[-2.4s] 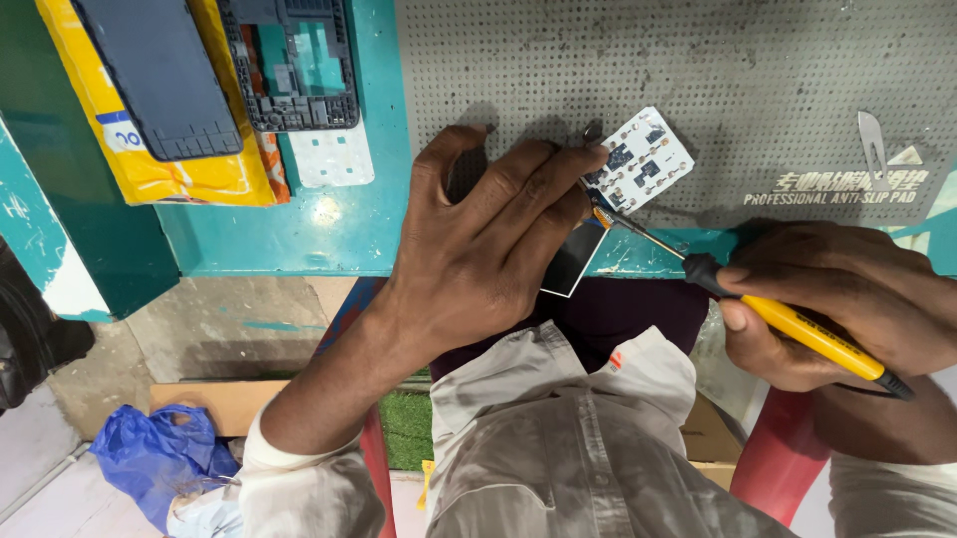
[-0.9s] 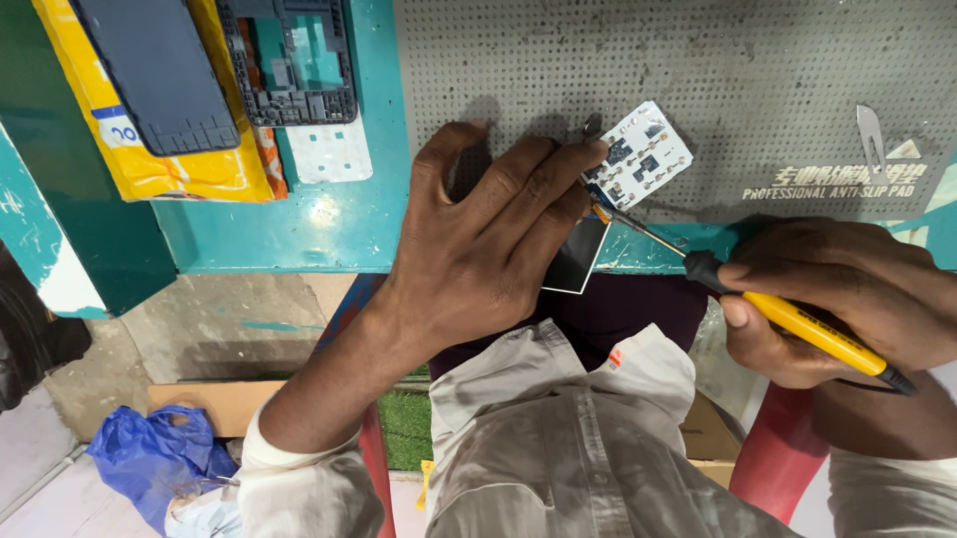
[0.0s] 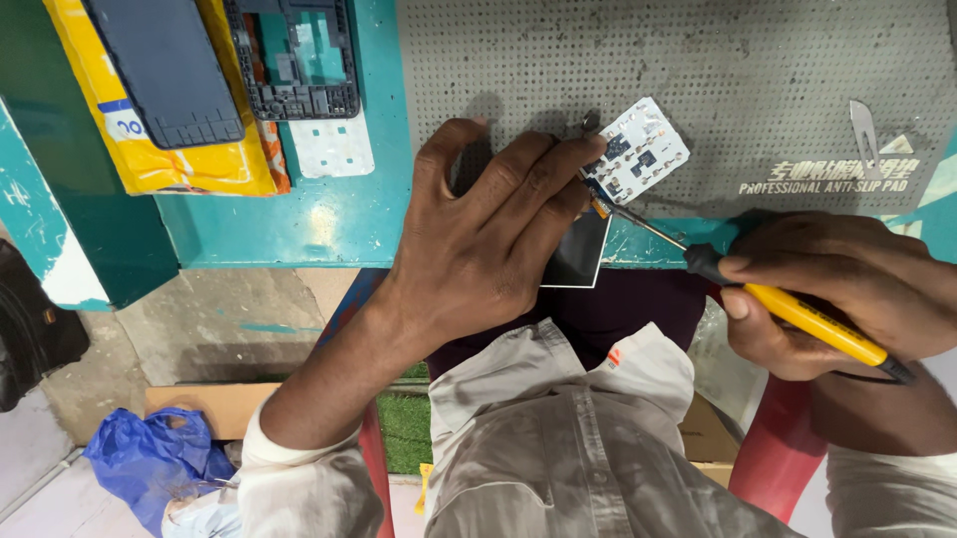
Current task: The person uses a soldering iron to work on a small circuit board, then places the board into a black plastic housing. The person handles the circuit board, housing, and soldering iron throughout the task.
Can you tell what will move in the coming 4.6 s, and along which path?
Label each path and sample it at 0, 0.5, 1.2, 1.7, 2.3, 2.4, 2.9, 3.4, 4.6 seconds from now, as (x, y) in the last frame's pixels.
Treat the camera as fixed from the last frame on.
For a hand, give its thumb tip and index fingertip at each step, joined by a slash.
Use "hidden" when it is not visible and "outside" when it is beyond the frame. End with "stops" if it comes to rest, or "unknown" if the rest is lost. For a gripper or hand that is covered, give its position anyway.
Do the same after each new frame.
yellow-handled soldering iron: (740, 284) (790, 288) (801, 290) (789, 261) (722, 225) (727, 223) (730, 221) (760, 245) (735, 304)
white circuit board with attached screen: (624, 163) (627, 160) (621, 166) (644, 159) (659, 170) (661, 169) (660, 173) (654, 175) (650, 173)
left hand: (563, 208)/(573, 188) (554, 206)/(578, 177) (600, 283)/(556, 214) (538, 212)/(547, 132) (564, 217)/(577, 153) (553, 209)/(569, 156) (552, 208)/(583, 164) (581, 229)/(590, 172) (582, 222)/(602, 170)
right hand: (721, 273)/(755, 263) (770, 275)/(791, 254) (780, 282)/(802, 254) (770, 255)/(792, 230) (678, 219)/(676, 213) (687, 210)/(676, 211) (689, 234)/(688, 214) (691, 238)/(701, 245) (712, 289)/(737, 280)

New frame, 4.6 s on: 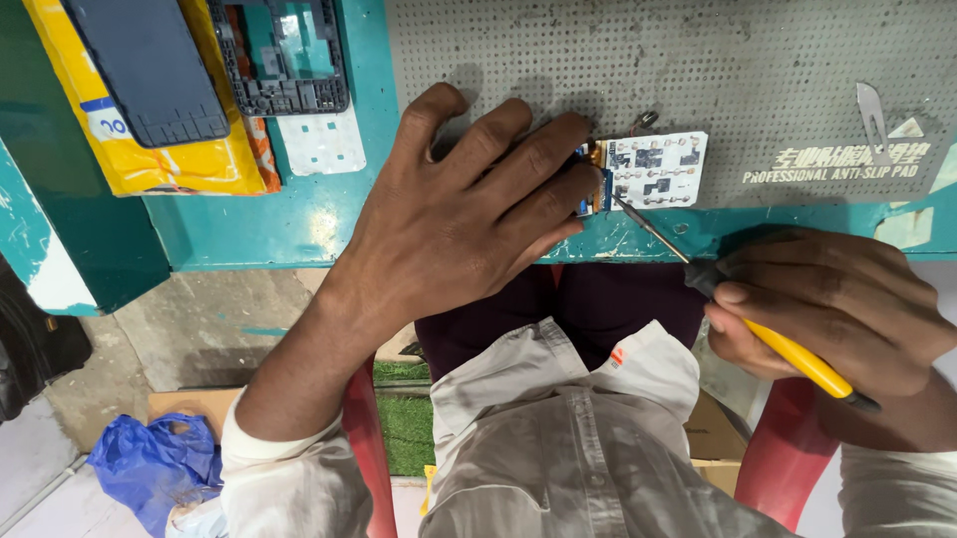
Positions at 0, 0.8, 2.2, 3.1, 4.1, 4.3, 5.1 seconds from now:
left hand: (570, 224)/(588, 169) (576, 241)/(588, 162) (554, 208)/(585, 166) (549, 208)/(584, 165) (556, 221)/(586, 165) stops

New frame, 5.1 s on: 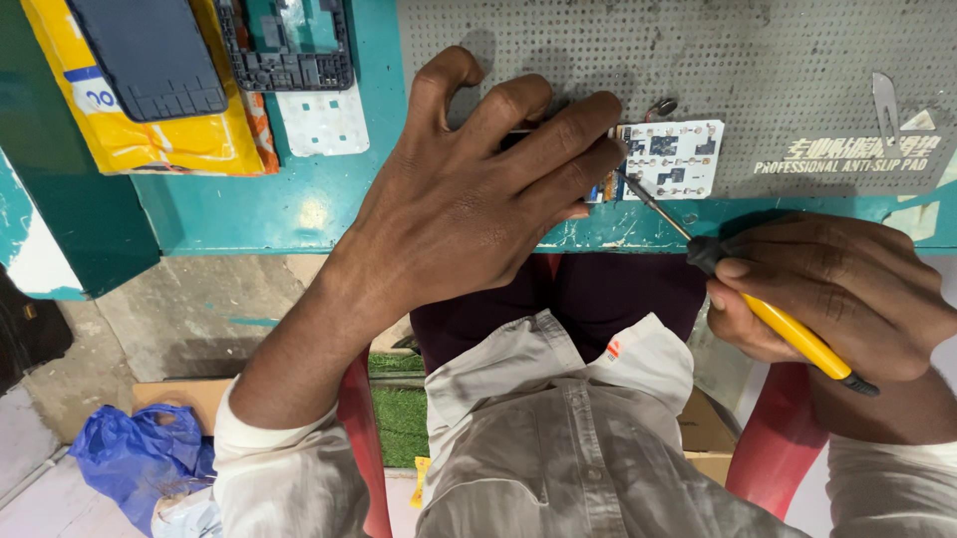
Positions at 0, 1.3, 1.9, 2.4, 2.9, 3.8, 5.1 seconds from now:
left hand: (571, 210)/(601, 151) (570, 204)/(603, 148) (569, 202)/(601, 149) (566, 199)/(598, 150) (563, 192)/(597, 150) (560, 188)/(595, 151) (568, 191)/(596, 150)

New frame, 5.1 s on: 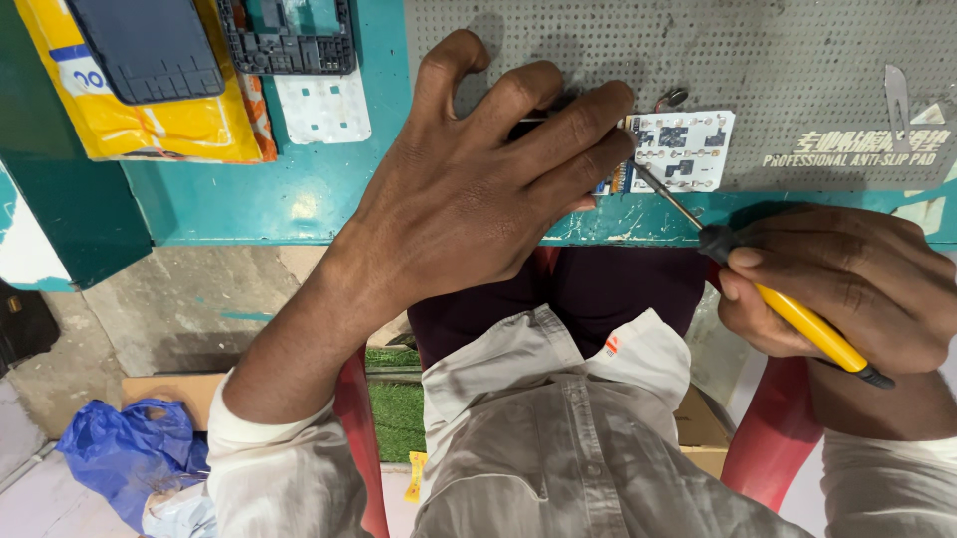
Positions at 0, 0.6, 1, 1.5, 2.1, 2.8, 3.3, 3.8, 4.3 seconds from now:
yellow-handled soldering iron: (749, 279) (750, 276) (753, 283) (764, 287) (762, 200) (770, 194) (771, 196) (775, 194) (823, 238)
left hand: (573, 183)/(601, 140) (569, 180)/(601, 139) (571, 179)/(598, 140) (582, 194)/(617, 124) (593, 215)/(620, 100) (583, 205)/(599, 143) (593, 210)/(600, 154) stops
right hand: (718, 258)/(745, 249) (725, 261)/(741, 249) (716, 267)/(741, 257) (740, 273)/(765, 264) (678, 219)/(714, 192) (710, 182)/(706, 191) (707, 192)/(707, 197) (711, 192)/(712, 199) (768, 286)/(814, 215)

